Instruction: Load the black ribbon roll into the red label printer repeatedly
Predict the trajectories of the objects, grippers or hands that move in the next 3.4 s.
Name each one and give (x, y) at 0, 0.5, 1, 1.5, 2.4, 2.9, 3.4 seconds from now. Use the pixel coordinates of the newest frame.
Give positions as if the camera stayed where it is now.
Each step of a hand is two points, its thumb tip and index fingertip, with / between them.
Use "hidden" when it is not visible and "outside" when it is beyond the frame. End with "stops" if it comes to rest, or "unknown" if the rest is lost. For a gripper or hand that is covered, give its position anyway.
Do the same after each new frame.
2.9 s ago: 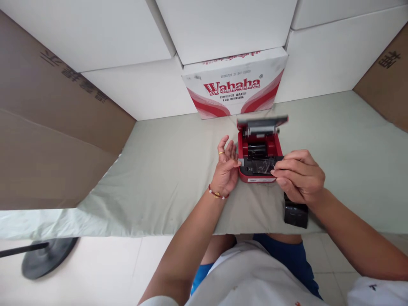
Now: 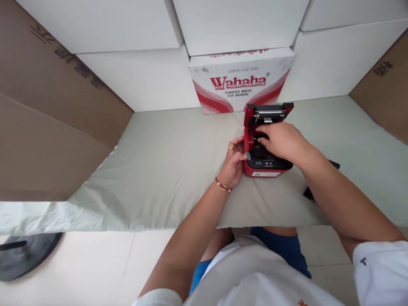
red and black label printer: (265, 156) (264, 151) (267, 148) (266, 147) (265, 142) (266, 147) (266, 148)
left hand: (248, 155)/(243, 139) (246, 152)/(240, 143) (268, 179)/(284, 167) (267, 174)/(283, 169) (265, 176)/(279, 170) (242, 156)/(235, 141) (249, 155)/(235, 133)
right hand: (262, 138)/(255, 133) (279, 177)/(267, 164) (286, 167)/(274, 152) (278, 123)/(266, 114) (280, 156)/(267, 144) (282, 177)/(272, 168) (280, 178)/(273, 170)

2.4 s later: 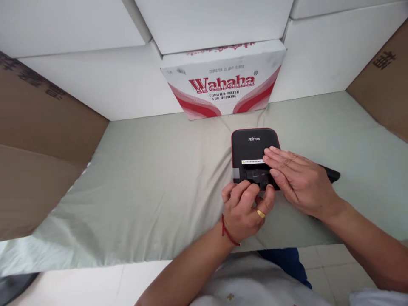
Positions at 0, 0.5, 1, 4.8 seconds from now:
black ribbon roll: (331, 175) (331, 175) (331, 175) (251, 147)
left hand: (257, 196)/(272, 190) (230, 172)/(221, 155) (238, 172)/(221, 144) unknown
right hand: (273, 172)/(257, 158) (276, 197)/(264, 189) (274, 199)/(265, 191) (259, 146)/(252, 139)

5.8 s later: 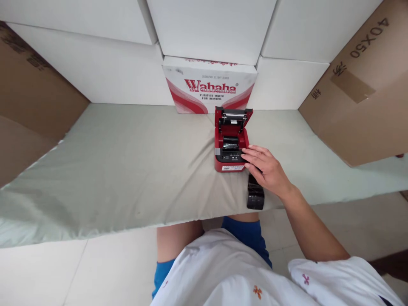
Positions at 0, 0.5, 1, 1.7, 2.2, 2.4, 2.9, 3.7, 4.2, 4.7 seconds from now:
black ribbon roll: (231, 143) (232, 142) (234, 142) (243, 154) hidden hidden hidden (230, 150) (273, 148) (280, 158)
black ribbon roll: (256, 192) (256, 192) (256, 192) (256, 192) (256, 192) (256, 192) (256, 192) (256, 192) (256, 192) (255, 175)
right hand: (246, 165)/(238, 157) (238, 155)/(230, 157) (247, 168)/(239, 156) (248, 170)/(243, 153) (251, 169)/(245, 154) (253, 169)/(245, 155) (256, 165)/(247, 159) (234, 140)/(231, 144) (275, 146)/(275, 144) (259, 171)/(253, 167)

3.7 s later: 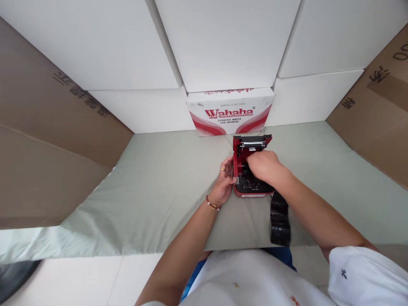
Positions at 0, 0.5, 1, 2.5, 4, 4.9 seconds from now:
black ribbon roll: (251, 173) (299, 172) (310, 186) stops
black ribbon roll: (280, 218) (280, 218) (279, 206) (248, 166) hidden hidden
left hand: (238, 179)/(232, 158) (237, 179)/(233, 158) (237, 179)/(233, 159) (235, 176)/(230, 162) (253, 199)/(261, 195) (238, 181)/(224, 156)
right hand: (254, 163)/(250, 166) (302, 173)/(301, 168) (283, 197)/(276, 190) (266, 198)/(256, 192) (276, 179)/(262, 173) (265, 197)/(254, 191)

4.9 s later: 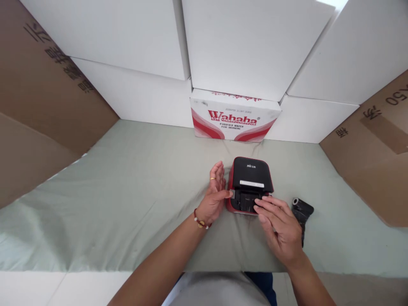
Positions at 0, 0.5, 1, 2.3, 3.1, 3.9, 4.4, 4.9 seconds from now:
black ribbon roll: (303, 209) (303, 209) (303, 209) (274, 197) (247, 181) hidden hidden hidden
black ribbon roll: hidden (249, 180) (268, 191) (274, 236) stops
left hand: (233, 194)/(221, 162) (235, 190)/(229, 169) (234, 190)/(231, 170) (247, 221)/(254, 208) (255, 223)/(266, 216) stops
right hand: (261, 216)/(251, 209) (252, 177)/(248, 176) (272, 191)/(269, 184) (272, 196)/(264, 188) (247, 175)/(241, 171) (272, 184)/(259, 178) (272, 194)/(258, 188) (263, 193)/(253, 184)

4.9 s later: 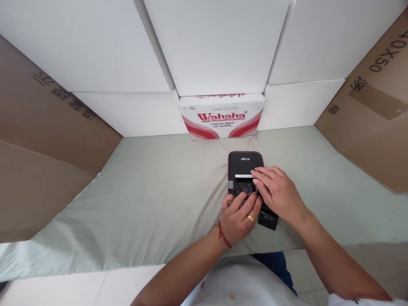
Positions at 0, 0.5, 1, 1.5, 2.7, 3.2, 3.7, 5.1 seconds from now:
black ribbon roll: hidden hidden hidden (244, 173) (309, 195) (303, 225) stops
black ribbon roll: (268, 218) (268, 218) (268, 218) (268, 218) (268, 218) (274, 198) hidden (241, 172)
left hand: (253, 206)/(262, 200) (253, 207)/(261, 200) (231, 181)/(224, 171) (231, 186)/(221, 164) (225, 180)/(222, 176) (225, 180)/(222, 176) (226, 180)/(222, 177) (248, 199)/(250, 190)
right hand: (258, 180)/(248, 173) (260, 182)/(243, 178) (269, 202)/(252, 198) (267, 201)/(253, 199) (306, 190)/(304, 188) (277, 189)/(273, 184) unknown

